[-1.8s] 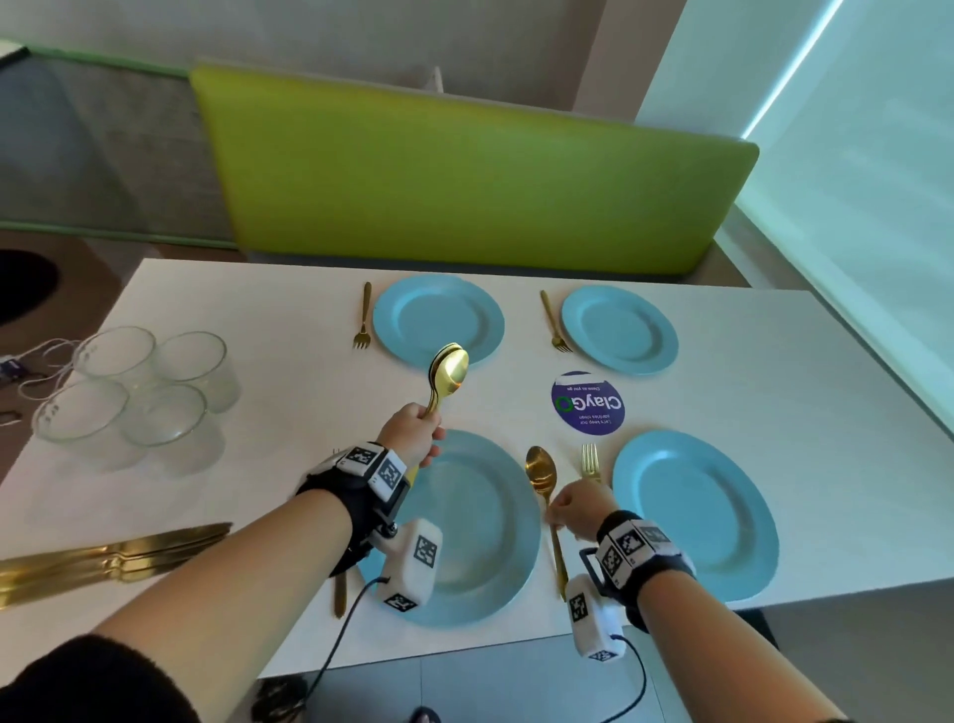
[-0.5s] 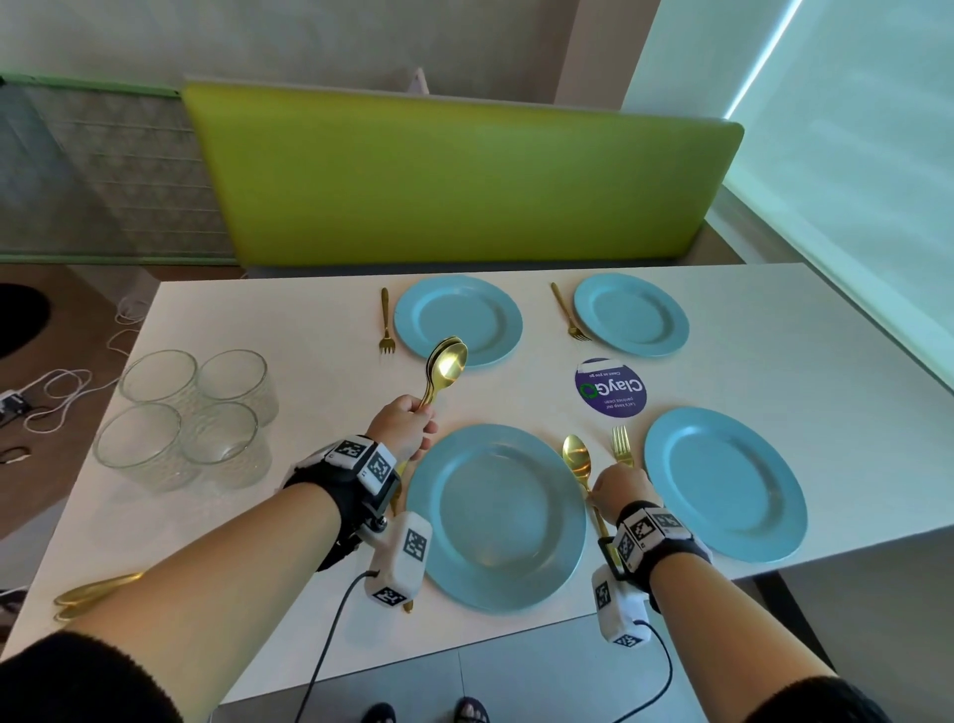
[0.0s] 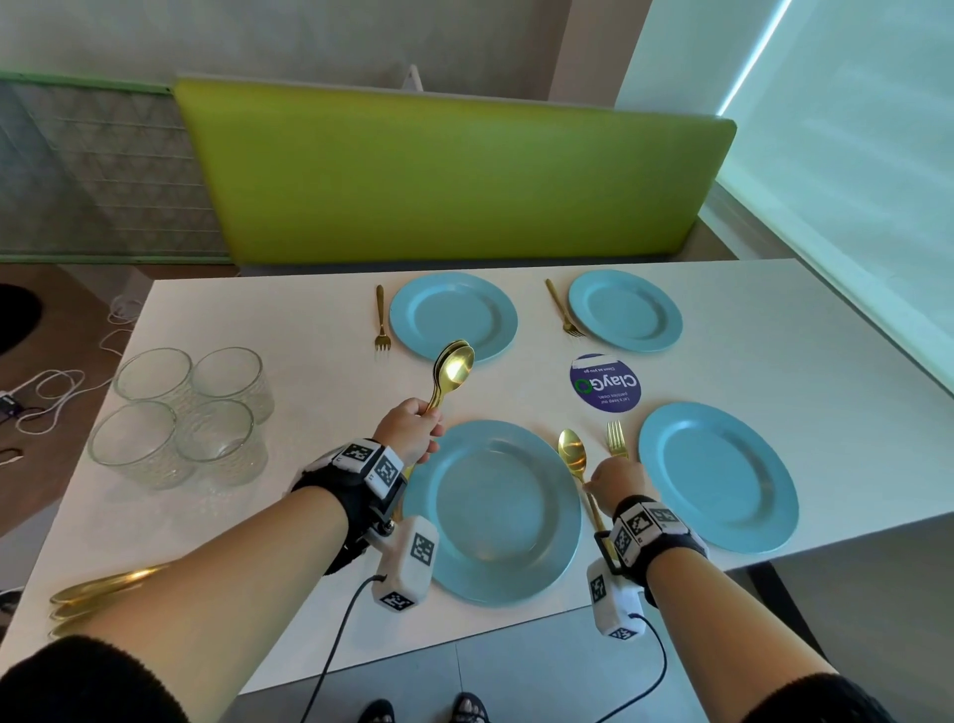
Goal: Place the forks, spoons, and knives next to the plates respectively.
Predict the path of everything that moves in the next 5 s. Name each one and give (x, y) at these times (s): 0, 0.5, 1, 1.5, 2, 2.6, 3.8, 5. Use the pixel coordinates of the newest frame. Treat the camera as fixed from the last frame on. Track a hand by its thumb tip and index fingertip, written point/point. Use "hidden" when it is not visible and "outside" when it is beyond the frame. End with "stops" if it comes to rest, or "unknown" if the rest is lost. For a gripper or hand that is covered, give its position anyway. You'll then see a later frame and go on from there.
gold spoon: (583, 484) (600, 520) stops
gold spoon: hidden (551, 403) (659, 408) (782, 430) (777, 458) (774, 455) (770, 431) (770, 431)
gold spoon: hidden hidden hidden hidden hidden hidden (646, 374) (699, 296)
gold spoon: (437, 398) (519, 397) (625, 394) (627, 357) (609, 357) (616, 359) (612, 361) (545, 273)
left hand: (432, 409)/(439, 418) (538, 417)/(525, 425) (625, 405)/(632, 416) (628, 365)/(632, 371) (610, 366)/(613, 371) (617, 369)/(619, 373) (629, 390)/(624, 386) (544, 282)/(554, 288)
right hand: (587, 483)/(596, 496) (543, 413)/(536, 436) (657, 409)/(656, 419) (786, 430)/(787, 444) (782, 462)/(800, 472) (800, 454)/(796, 463) (670, 376)/(651, 366) (702, 302)/(712, 310)

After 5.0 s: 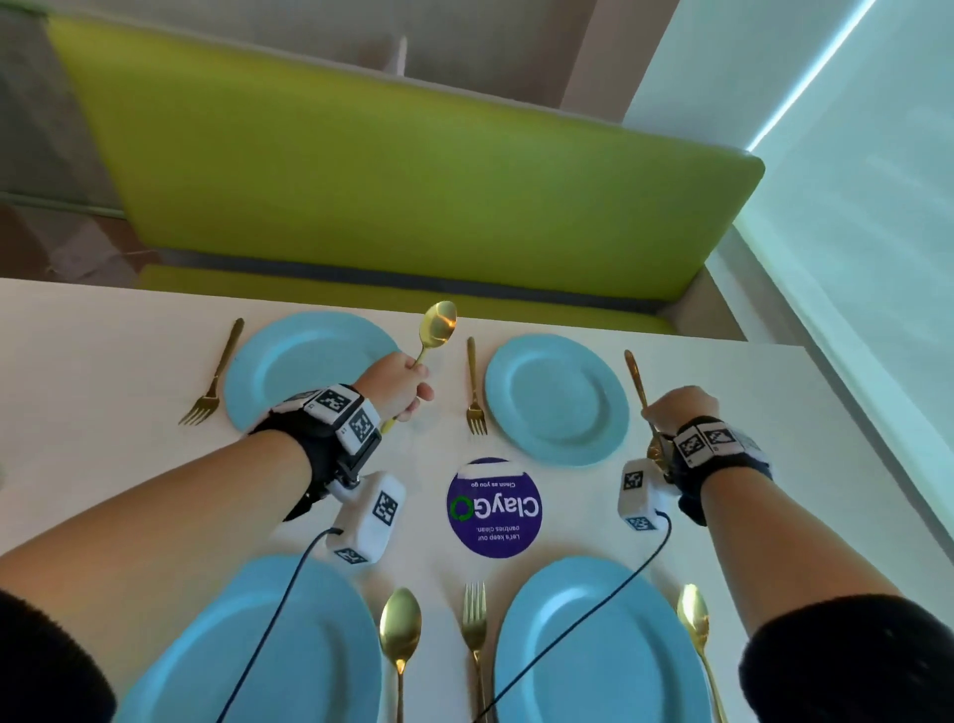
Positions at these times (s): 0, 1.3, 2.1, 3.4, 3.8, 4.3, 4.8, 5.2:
gold spoon: (420, 355) (442, 357) (450, 393) (420, 388) (427, 400) (418, 391) stops
gold knife: hidden hidden hidden hidden hidden hidden (310, 437) outside
left hand: (420, 366)/(426, 380) (443, 364)/(448, 374) (445, 406)/(447, 413) (227, 370)/(217, 373) (246, 366)/(243, 371) (260, 373)/(258, 377) (265, 377)/(263, 379) (264, 380)/(264, 382)
right hand: (647, 413)/(661, 424) (637, 413)/(645, 418) (506, 394)/(504, 385) (416, 376)/(439, 386) (426, 393)/(441, 406) (419, 383)/(438, 400) (423, 389)/(431, 394) (421, 389)/(424, 393)

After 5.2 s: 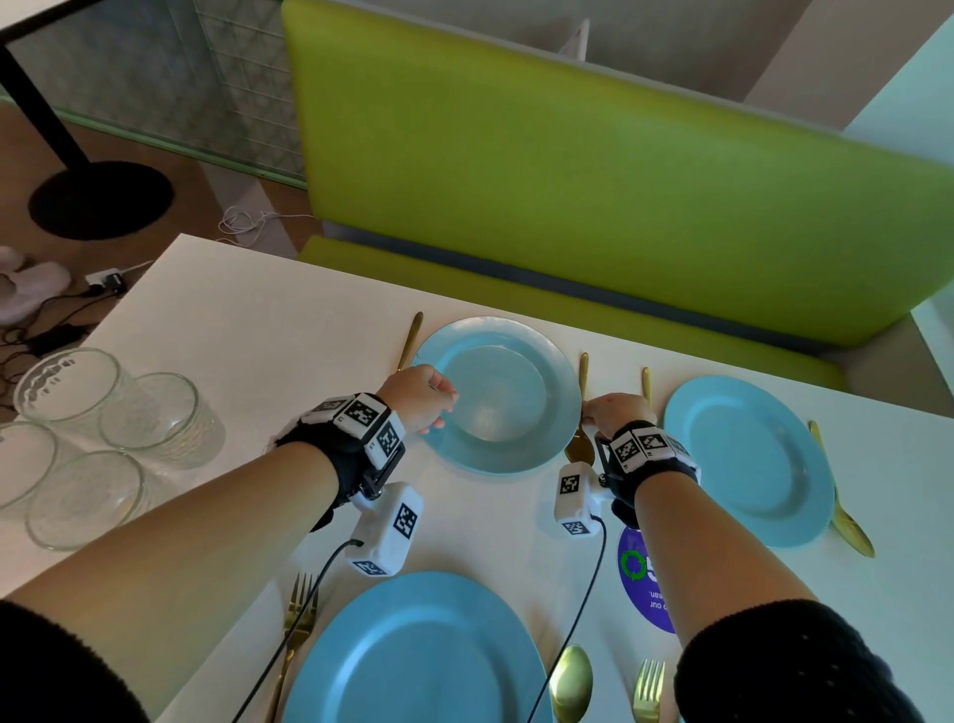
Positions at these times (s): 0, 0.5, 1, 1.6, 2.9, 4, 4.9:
gold knife: (0, 0) hidden hidden hidden hidden (226, 710) (242, 668)
left hand: (453, 388)/(455, 392) (446, 429)/(442, 436) (261, 596)/(273, 578) outside/(7, 613) outside (174, 708)/(187, 713) (154, 598)/(166, 600)
right hand: (590, 419)/(587, 421) (615, 413)/(611, 440) (448, 560)/(435, 594) (199, 663)/(204, 669) (227, 698)/(245, 694) (204, 714)/outside (226, 685)/(261, 686)

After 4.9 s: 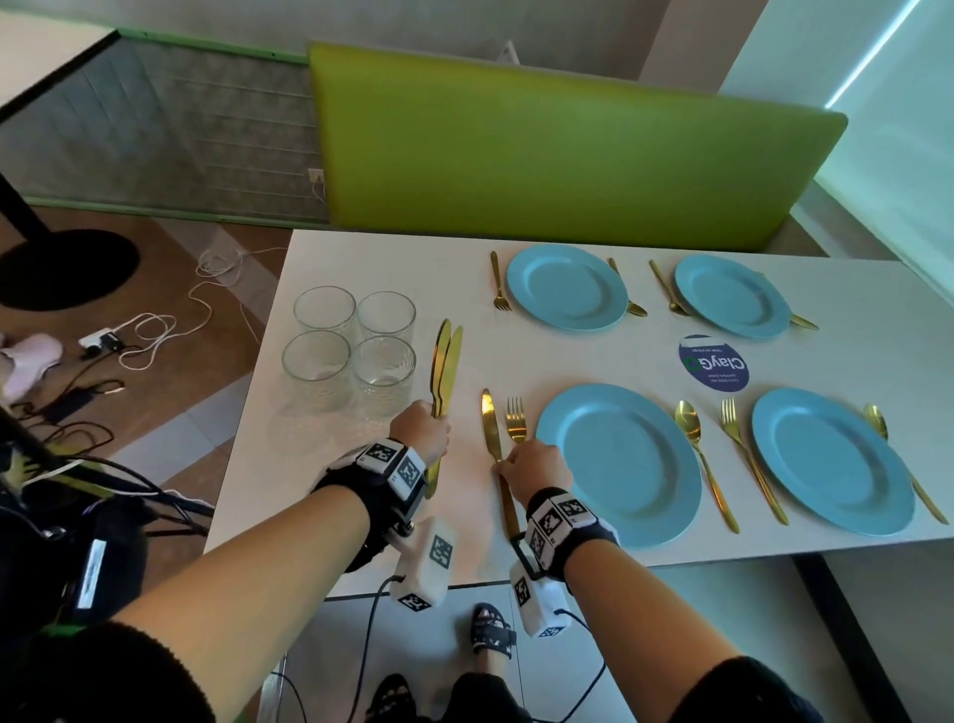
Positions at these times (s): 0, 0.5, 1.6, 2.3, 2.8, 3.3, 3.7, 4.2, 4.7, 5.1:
gold knife: (496, 459) (501, 459) (507, 460) (497, 420) stops
gold knife: hidden hidden hidden (580, 431) (655, 433) (705, 455) stops
gold knife: (440, 405) (447, 402) (447, 410) (587, 432) (709, 395) (733, 355) (728, 361) (716, 362) stops
left hand: (443, 414)/(448, 416) (449, 411)/(453, 414) (452, 417)/(455, 422) (576, 457)/(578, 459) (663, 425)/(665, 426) (670, 389)/(677, 391) (670, 389)/(669, 389) (661, 388)/(657, 390) stops
right hand: (499, 460)/(511, 466) (508, 472)/(511, 475) (519, 463)/(523, 473) (570, 443)/(573, 464) (682, 423)/(683, 435) (744, 461)/(745, 468) (744, 455)/(735, 461) (750, 459)/(737, 462) (752, 460)/(739, 463) (739, 448)/(737, 455)

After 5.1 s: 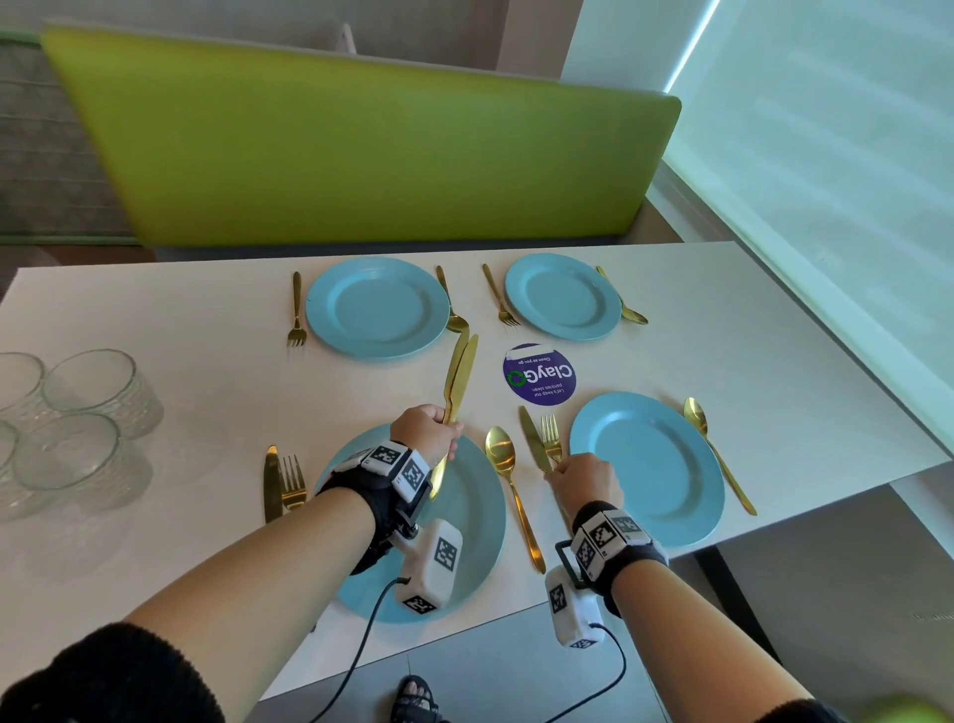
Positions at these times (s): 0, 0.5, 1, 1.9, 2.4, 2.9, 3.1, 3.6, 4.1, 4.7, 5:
gold knife: hidden (407, 431) (364, 426) (487, 302) (480, 297) (482, 288) stops
gold knife: (450, 413) (375, 427) (323, 405) (321, 298) (319, 285) (328, 289) (330, 287) (338, 288) (340, 291) stops
left hand: (458, 424)/(458, 425) (396, 462)/(378, 451) (332, 449)/(332, 440) (324, 301)/(333, 308) (332, 288)/(335, 293) (338, 291)/(342, 296) (341, 288)/(345, 294) (349, 289)/(352, 294) (349, 293)/(353, 297) stops
right hand: (551, 473)/(553, 479) (404, 452)/(393, 430) (344, 461)/(330, 455) (493, 316)/(506, 317) (489, 306)/(495, 311) (494, 296)/(495, 301) stops

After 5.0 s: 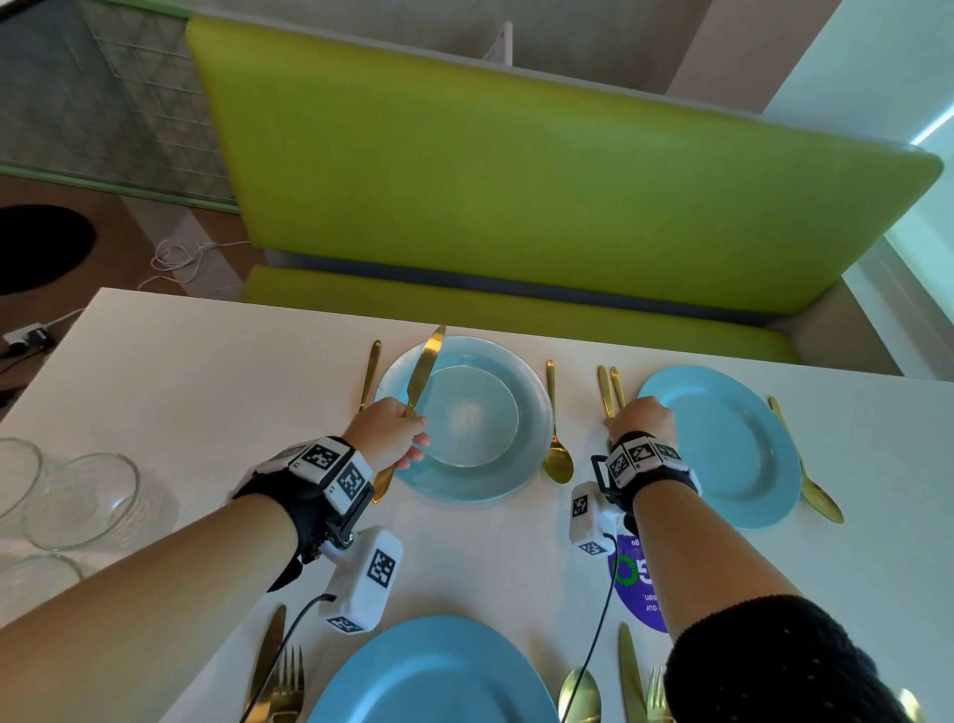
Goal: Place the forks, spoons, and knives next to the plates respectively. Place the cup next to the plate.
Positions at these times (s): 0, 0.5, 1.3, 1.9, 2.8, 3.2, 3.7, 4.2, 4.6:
gold knife: (608, 404) (607, 438) stops
gold knife: (408, 408) (387, 457) (288, 454) (221, 452) (279, 386) (292, 377) (298, 377) (253, 421) (71, 525)
left hand: (422, 411)/(424, 423) (386, 456)/(398, 465) (67, 685)/(136, 519) (111, 370)/(88, 380) (180, 327)/(174, 324) (191, 331)/(183, 325) (187, 335)/(179, 330) (153, 368)/(140, 363) (28, 595)/(7, 611)
right hand: (618, 422)/(621, 427) (525, 406)/(517, 392) (92, 659)/(114, 647) (314, 424)/(324, 436) (349, 380)/(362, 386) (359, 376)/(369, 382) (366, 375)/(375, 384) (332, 400)/(347, 408) (209, 589)/(256, 570)

